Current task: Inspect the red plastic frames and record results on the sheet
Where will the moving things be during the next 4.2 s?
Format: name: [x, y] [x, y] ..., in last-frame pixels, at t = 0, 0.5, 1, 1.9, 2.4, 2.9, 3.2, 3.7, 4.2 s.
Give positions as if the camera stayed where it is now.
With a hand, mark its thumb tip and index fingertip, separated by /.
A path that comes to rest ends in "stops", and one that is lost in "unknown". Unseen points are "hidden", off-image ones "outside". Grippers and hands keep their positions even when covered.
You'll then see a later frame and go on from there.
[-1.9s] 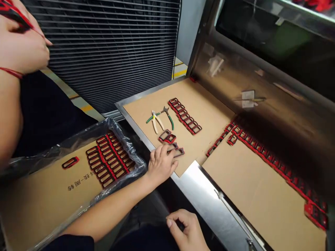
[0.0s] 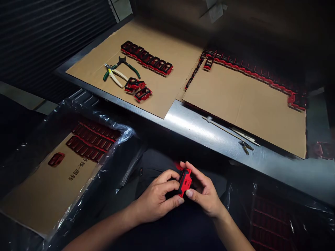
red and black plastic frame: [185, 182] [182, 179] [182, 180] [180, 180] [180, 178] [180, 177] [180, 178] [180, 177] [182, 177]
left hand: [183, 198]/[185, 196] [181, 193]/[184, 191] [180, 195]/[183, 193] [178, 195]/[181, 191] [179, 192]/[181, 189] [177, 192]/[180, 189] [176, 193]/[180, 190] [173, 190]/[179, 188] [174, 190]/[181, 182]
right hand: [186, 193]/[187, 164] [183, 190]/[185, 162] [183, 190]/[184, 163] [181, 189]/[183, 165] [181, 187]/[181, 180] [183, 185]/[179, 180] [184, 185]/[180, 179] [180, 183]/[178, 179] [183, 186]/[178, 185]

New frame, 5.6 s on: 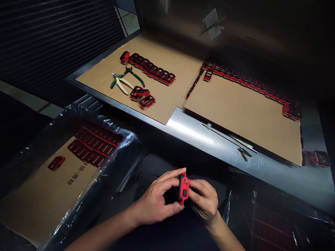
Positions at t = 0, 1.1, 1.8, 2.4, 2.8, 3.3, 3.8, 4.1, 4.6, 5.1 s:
red and black plastic frame: [184, 188] [182, 190] [183, 190] [183, 190] [182, 190] [182, 191] [183, 192] [184, 192] [183, 186] [167, 177]
left hand: [181, 204]/[185, 190] [179, 202]/[182, 177] [179, 199]/[187, 177] [173, 200]/[186, 176] [172, 200]/[185, 176] [174, 202]/[178, 172] [175, 200]/[182, 177] [176, 202]/[182, 176] [178, 196]/[185, 175] [169, 185]/[167, 171]
right hand: [190, 194]/[181, 188] [186, 191]/[180, 189] [185, 190]/[181, 188] [188, 193]/[180, 191] [188, 191]/[182, 188] [194, 191]/[186, 188] [188, 193]/[186, 190] [187, 193]/[186, 190] [185, 193]/[183, 191] [174, 181]/[168, 176]

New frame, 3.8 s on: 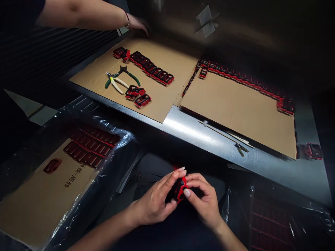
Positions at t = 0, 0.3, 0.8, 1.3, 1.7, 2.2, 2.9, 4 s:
red and black plastic frame: [181, 189] [181, 189] [181, 182] [165, 174] [173, 177] [173, 172] [114, 139] hidden
left hand: [173, 197]/[178, 173] [175, 199]/[179, 172] [176, 193]/[182, 172] [167, 182]/[164, 169] [169, 184]/[177, 166] [170, 177]/[176, 161] [112, 145]/[114, 128] unknown
right hand: [185, 190]/[183, 187] [185, 190]/[183, 187] [183, 189]/[181, 187] [171, 178]/[165, 173] [173, 185]/[172, 185] [174, 182]/[173, 180] [107, 206]/[121, 194] [72, 184]/[73, 169]

